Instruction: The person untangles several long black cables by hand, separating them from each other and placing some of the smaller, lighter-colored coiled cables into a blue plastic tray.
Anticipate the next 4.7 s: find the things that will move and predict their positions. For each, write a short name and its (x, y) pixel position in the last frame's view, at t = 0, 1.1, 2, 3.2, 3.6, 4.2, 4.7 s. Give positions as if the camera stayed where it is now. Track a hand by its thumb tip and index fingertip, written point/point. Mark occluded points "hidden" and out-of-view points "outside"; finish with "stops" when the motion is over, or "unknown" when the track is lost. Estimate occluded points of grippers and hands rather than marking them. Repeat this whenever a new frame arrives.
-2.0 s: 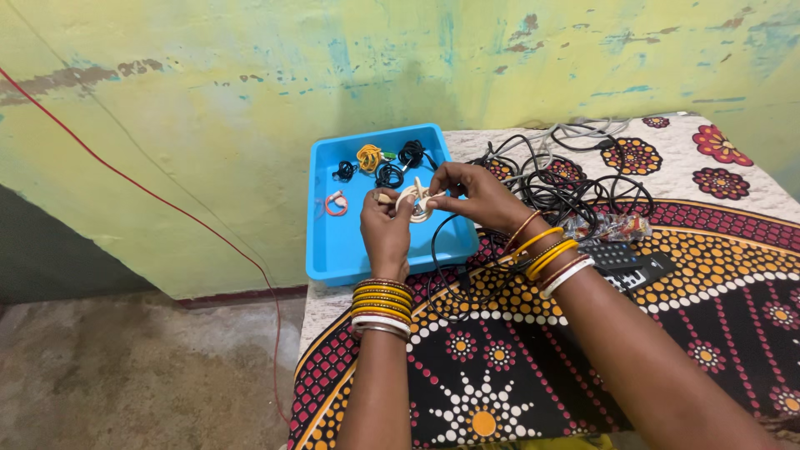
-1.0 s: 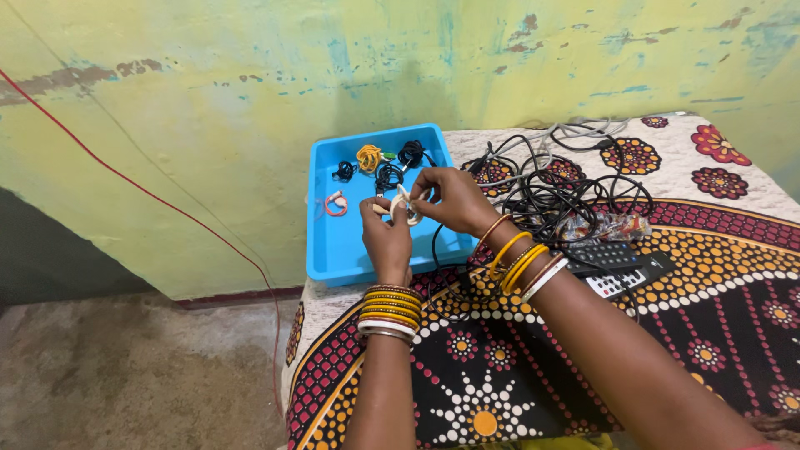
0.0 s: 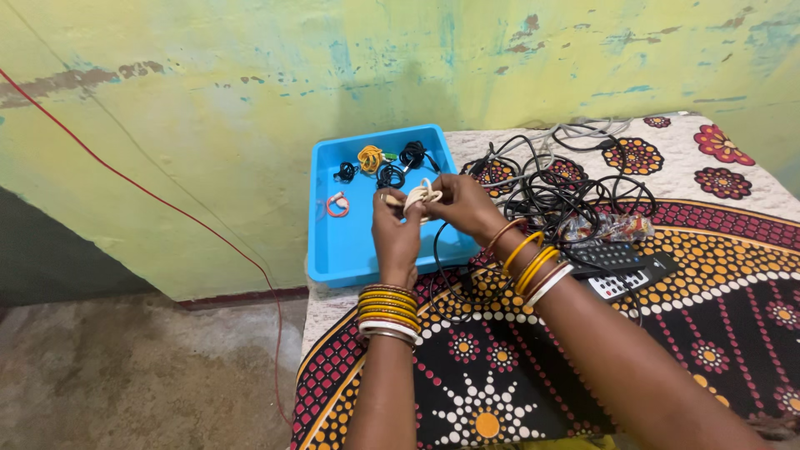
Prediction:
white coiled cable: (419, 199) (416, 200) (418, 207) (410, 209) (409, 208) (402, 206) (406, 201)
left hand: (419, 202)/(405, 195) (415, 191)/(400, 195) (420, 192)/(419, 183) (391, 186)/(403, 187) (390, 182)/(403, 190) (372, 178)/(387, 189) (369, 170)/(384, 183)
right hand: (418, 206)/(423, 199) (432, 192)/(434, 196) (433, 199)/(421, 207) (420, 189)/(409, 194) (423, 195)/(420, 205) (420, 198)/(411, 204) (422, 206)/(412, 206)

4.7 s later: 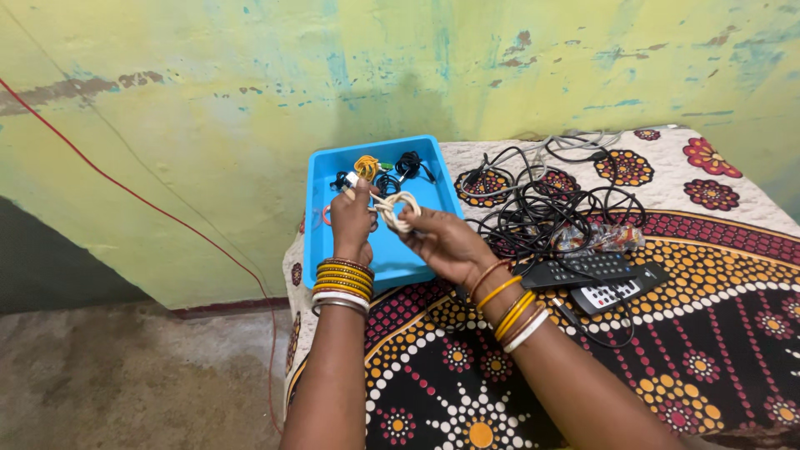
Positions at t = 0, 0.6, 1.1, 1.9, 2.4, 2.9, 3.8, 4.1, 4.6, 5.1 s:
white coiled cable: (398, 210) (380, 200) (359, 220) (354, 205) (347, 193) stops
left hand: (362, 180)/(376, 193) (357, 220)/(358, 214) (343, 233)/(345, 228) (352, 246)/(345, 218) (363, 243)/(342, 208) (362, 242)/(343, 206) (362, 240)/(344, 208) (363, 241)/(343, 206) (371, 214)/(356, 191) (454, 314)/(435, 300)
right hand: (413, 215)/(404, 216) (388, 189)/(394, 188) (367, 212)/(371, 207) (364, 229)/(352, 208) (361, 214)/(345, 192) (354, 208)/(345, 190) (370, 214)/(355, 195) (390, 214)/(372, 199) (431, 211)/(415, 198) (461, 234)/(453, 231)

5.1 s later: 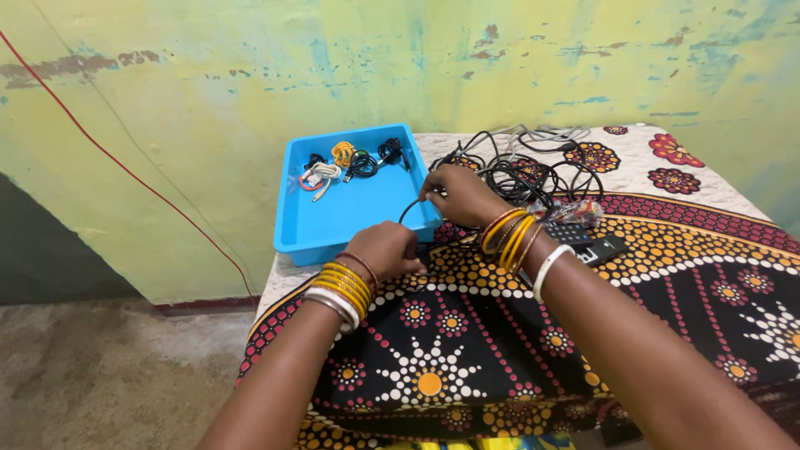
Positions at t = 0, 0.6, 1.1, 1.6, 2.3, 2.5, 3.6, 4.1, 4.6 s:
black USB cable: (409, 209) (407, 227) (407, 188) (406, 188) (368, 144) (342, 157) (373, 112) (459, 133) (325, 80)
left hand: (421, 274)/(405, 261) (410, 267)/(411, 265) (392, 180)/(397, 184) (406, 194)/(408, 199) (307, 133)/(303, 149) (228, 126)/(229, 134) (300, 95)/(304, 113) (443, 140)/(440, 136) (316, 103)/(316, 107)
right hand: (432, 198)/(425, 196) (451, 281)/(447, 268) (428, 174)/(429, 157) (407, 168)/(401, 176) (411, 181)/(412, 179) (443, 191)/(442, 188) (498, 152)/(497, 156) (439, 156)/(429, 146) (478, 173)/(484, 181)

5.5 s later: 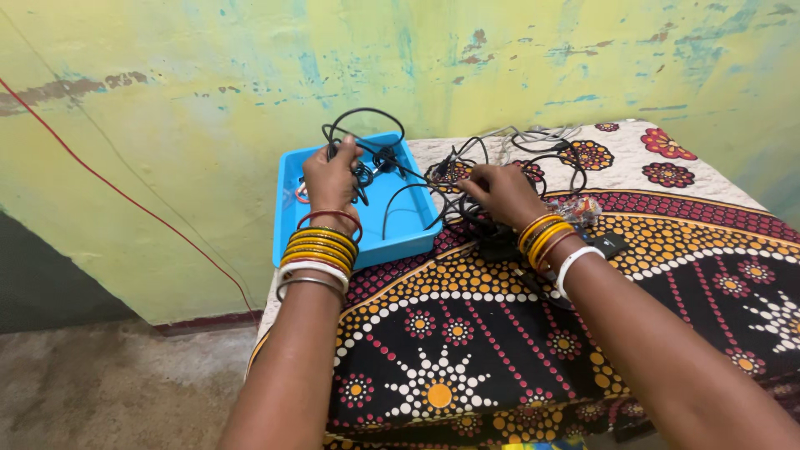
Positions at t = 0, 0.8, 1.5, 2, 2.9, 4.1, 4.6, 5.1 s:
black USB cable: (361, 135) (406, 173) (385, 174) (410, 176) (410, 179) (432, 191) (433, 185) (415, 160)
left hand: (352, 135)/(358, 151) (437, 182)/(433, 176) (408, 169)/(415, 179) (393, 167)/(403, 176) (398, 166)/(409, 174) (420, 188)/(430, 191) (423, 178)/(437, 195) (398, 157)/(413, 165)
right hand: (460, 184)/(472, 184) (413, 142)/(417, 139) (458, 137)/(462, 122) (456, 168)/(449, 160) (429, 156)/(431, 159) (436, 175)/(442, 176) (434, 164)/(432, 164) (430, 156)/(428, 159)

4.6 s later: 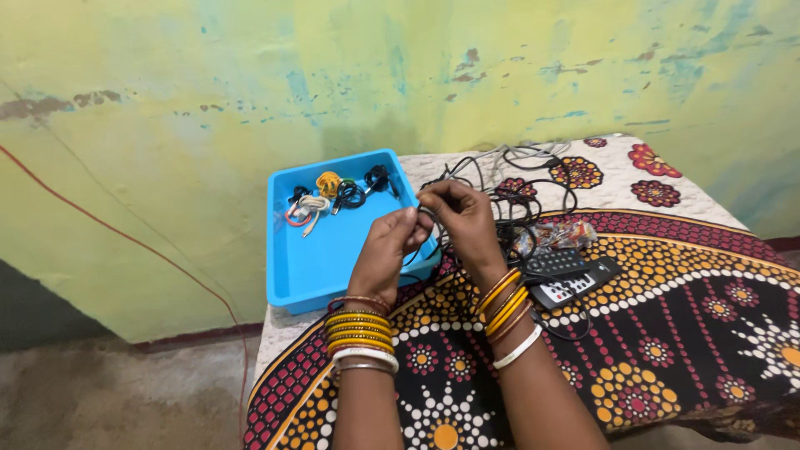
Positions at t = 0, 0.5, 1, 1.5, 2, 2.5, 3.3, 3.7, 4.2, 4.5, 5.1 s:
black USB cable: (422, 217) (403, 191) (404, 198) (392, 196) (368, 191) (369, 195) (393, 200) (397, 206) (386, 204) (379, 209) (379, 201)
left hand: (412, 210)/(427, 226) (385, 188)/(400, 196) (385, 190)/(402, 200) (378, 188)/(391, 193) (340, 174)/(351, 175) (354, 172)/(353, 172) (386, 191)/(400, 199) (386, 193)/(405, 208) (377, 189)/(390, 203) (367, 192)/(382, 208) (365, 188)/(378, 203)
right hand: (423, 198)/(421, 197) (418, 187)/(416, 189) (416, 192)/(414, 188) (407, 189)/(397, 183) (402, 215)/(396, 209) (391, 211)/(385, 203) (398, 181)/(393, 175) (403, 187)/(397, 182) (398, 190)/(392, 184) (387, 203)/(384, 195) (392, 195)/(383, 188)

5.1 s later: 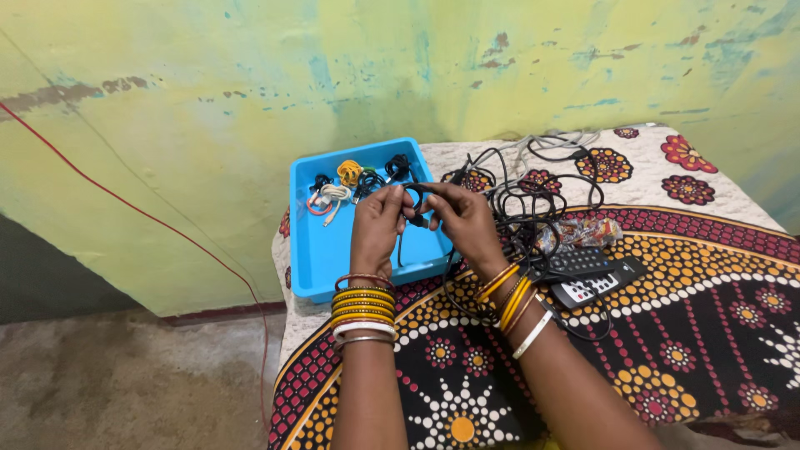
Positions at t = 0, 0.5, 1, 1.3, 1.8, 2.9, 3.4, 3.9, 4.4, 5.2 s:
black USB cable: (414, 201) (411, 198) (423, 197) (435, 197) (434, 203) (432, 222) (425, 213) (425, 212) (435, 214) (418, 209)
left hand: (400, 187)/(412, 203) (388, 184)/(401, 195) (406, 191)/(422, 200) (419, 197)/(434, 202) (430, 202)/(433, 207) (431, 211)/(429, 212) (422, 204)/(416, 197) (415, 200)/(422, 214) (428, 205)/(434, 224) (403, 195)/(417, 211)
right hand: (428, 197)/(418, 188) (433, 201)/(429, 196) (432, 198)/(434, 204) (441, 196)/(448, 198) (444, 206)/(449, 203) (435, 209)/(427, 204) (432, 207)/(420, 196) (435, 205)/(423, 194) (443, 185)/(436, 185) (424, 204)/(425, 194)

